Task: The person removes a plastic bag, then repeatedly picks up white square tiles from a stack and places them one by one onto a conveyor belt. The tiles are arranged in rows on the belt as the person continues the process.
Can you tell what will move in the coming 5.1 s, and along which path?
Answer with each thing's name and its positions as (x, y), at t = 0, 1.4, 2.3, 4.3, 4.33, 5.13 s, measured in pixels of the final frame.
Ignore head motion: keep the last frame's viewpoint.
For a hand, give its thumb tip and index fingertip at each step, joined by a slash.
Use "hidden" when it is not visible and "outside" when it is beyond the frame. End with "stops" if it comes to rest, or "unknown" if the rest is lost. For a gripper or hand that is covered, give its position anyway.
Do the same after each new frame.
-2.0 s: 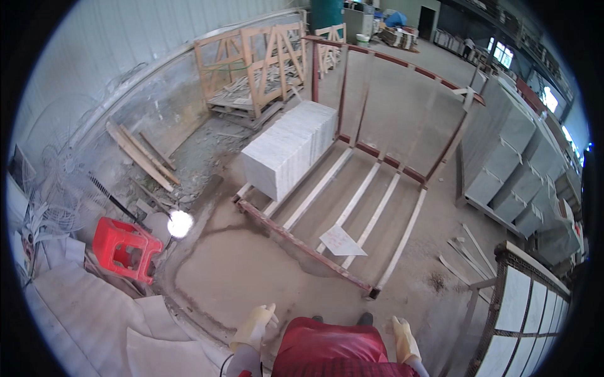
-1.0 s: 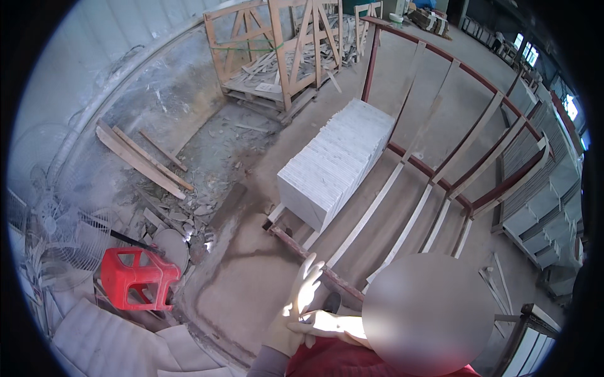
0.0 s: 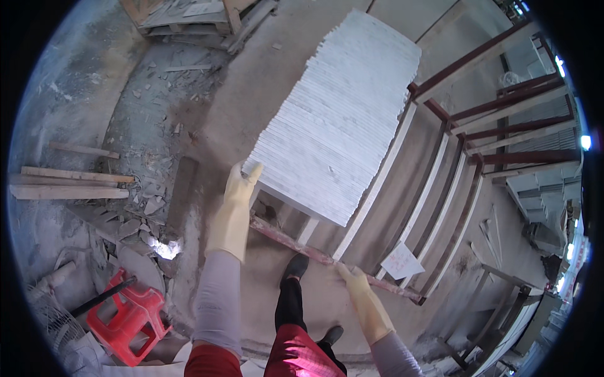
white square marble tile: (297, 205) (281, 228) (365, 367) outside outside (472, 366)
white square marble tile: hidden (284, 211) (369, 362) outside outside hidden
left hand: (258, 165)/(246, 160) (243, 186)/(245, 198) (333, 327)/(329, 337) (492, 355)/(489, 359) (492, 354)/(489, 357) (491, 345)/(488, 345)
right hand: (339, 264)/(335, 266) (323, 249)/(319, 232) outside outside outside outside/(467, 375)

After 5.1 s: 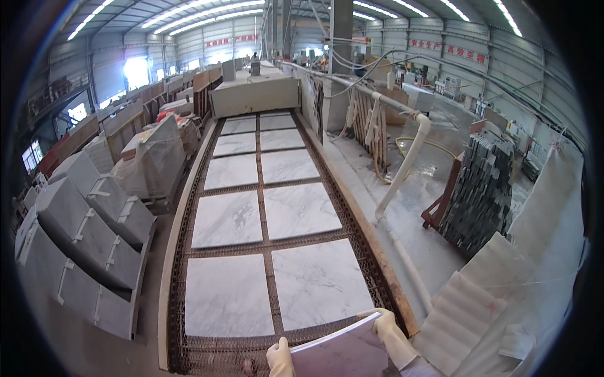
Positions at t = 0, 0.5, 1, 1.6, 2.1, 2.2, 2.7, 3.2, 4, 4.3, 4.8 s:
left hand: (284, 339)/(288, 348) outside outside outside outside outside outside outside outside outside outside
right hand: (374, 328)/(363, 316) (363, 309)/(358, 307) (371, 307)/(369, 298) (378, 361)/(373, 368) (383, 369)/(378, 373) (384, 372)/(380, 376) (385, 371)/(380, 376) (385, 372)/(380, 376) (390, 367)/(391, 372) (396, 363)/(394, 369) (398, 361)/(395, 367)

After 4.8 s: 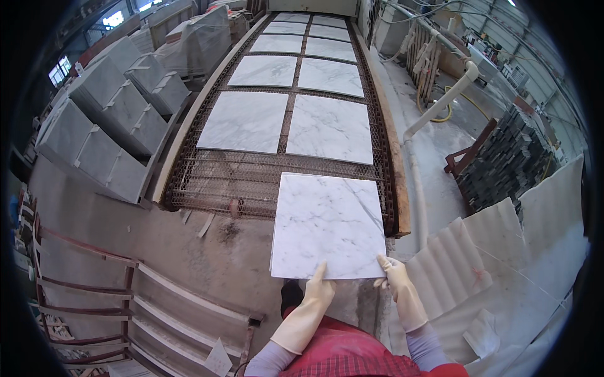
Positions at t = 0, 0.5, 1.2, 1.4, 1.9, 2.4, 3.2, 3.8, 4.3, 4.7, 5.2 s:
white square marble tile: (328, 226) (335, 223) (237, 190) (216, 185) (215, 199) (224, 203) (223, 197) (225, 198) (226, 192) stops
white square marble tile: hidden hidden (336, 216) (323, 216) (319, 211) (319, 208) (319, 204) (317, 201) stops
left hand: (330, 272)/(327, 265) (328, 269)/(321, 260) (206, 228)/(213, 221) (191, 219)/(197, 212) (195, 239)/(201, 233) (208, 240)/(212, 239) (218, 241)/(222, 250) (217, 237)/(222, 243) (238, 246)/(252, 245) (231, 257)/(241, 254) (238, 282)/(239, 286)
right hand: (380, 254)/(375, 264) (369, 260)/(367, 255) (370, 256)/(366, 260) (371, 258)/(367, 262) (376, 254)/(370, 258) (379, 249)/(372, 253) (378, 244)/(373, 248) (377, 242)/(372, 246) (371, 245)/(362, 250) (372, 246)/(366, 253) (377, 239)/(367, 244)

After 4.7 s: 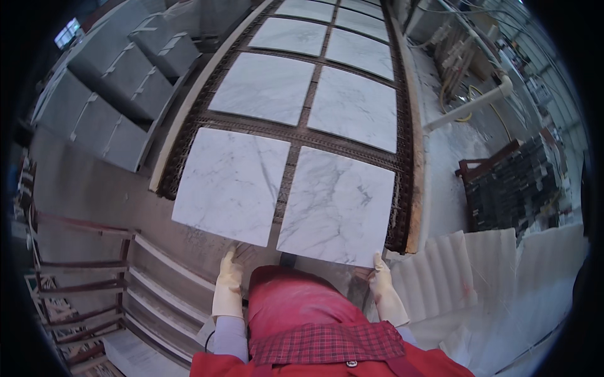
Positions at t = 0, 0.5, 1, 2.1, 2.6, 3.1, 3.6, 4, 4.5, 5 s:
white square marble tile: (337, 207) (332, 208) (334, 222) stops
yellow rubber glove: hidden hidden hidden (292, 346) (287, 359) (271, 367) (321, 337) (361, 324) (377, 309) (372, 320)
left hand: (232, 246)/(243, 241) (237, 267)/(237, 269) (252, 281)/(251, 281) (269, 348)/(274, 337) (252, 350)/(243, 340) (258, 369)/(259, 359) (329, 338)/(326, 328) (360, 328)/(354, 319) outside outside
right hand: (378, 254)/(370, 257) (384, 249)/(372, 250) (390, 252)/(380, 256) (258, 325)/(260, 323) (244, 367)/(236, 358) (244, 371)/(239, 363) (299, 336)/(296, 327) (358, 310)/(356, 303) (404, 295)/(401, 290) (394, 304)/(391, 302)

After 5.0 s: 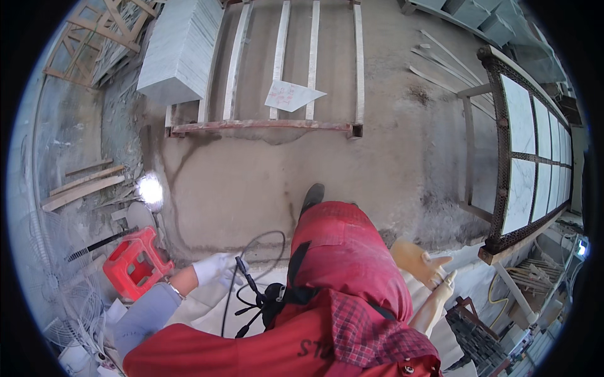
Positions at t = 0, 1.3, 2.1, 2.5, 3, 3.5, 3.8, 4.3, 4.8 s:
yellow rubber glove: (418, 263) (419, 258) (414, 233) (408, 217) (412, 215) (420, 225) (420, 235) (413, 233) (407, 233)
left hand: (241, 257)/(248, 269) (215, 215)/(242, 224) (198, 212)/(222, 216) (210, 279)/(240, 216) (281, 350)/(311, 296) (247, 312)/(252, 315) (256, 327)/(256, 331) (249, 298)/(269, 298) (239, 304)/(258, 302)
right hand: (455, 272)/(448, 269) (458, 256)/(446, 260) (453, 233)/(440, 239) (454, 211)/(438, 219) (459, 205)/(443, 212) (466, 221)/(452, 227) (463, 225)/(449, 229) (454, 225)/(440, 233) (449, 225)/(435, 231)

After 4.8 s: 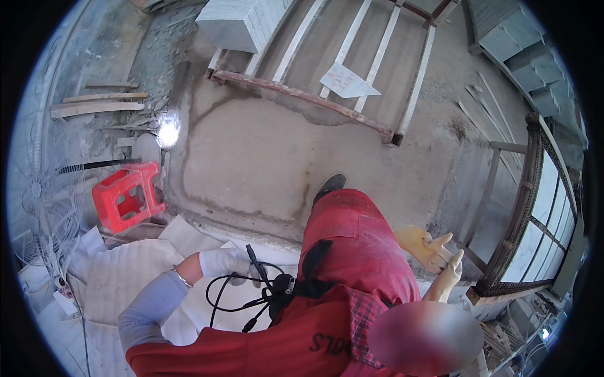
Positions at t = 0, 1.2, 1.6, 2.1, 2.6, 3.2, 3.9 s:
yellow rubber glove: (423, 247) (426, 242) (429, 245) (428, 242) (429, 243) (425, 244) (418, 235)
left hand: (251, 268)/(266, 272) (318, 252)/(315, 263) (288, 242)/(290, 252) (260, 293)/(263, 298) (273, 288)/(280, 292) (267, 299)/(268, 303) (267, 242)/(268, 240)
right hand: (462, 252)/(447, 254) (465, 247)/(450, 248) (466, 247)/(452, 249) (465, 245)/(451, 248) (466, 246)/(451, 248) (461, 246)/(446, 247) (444, 241)/(430, 246)

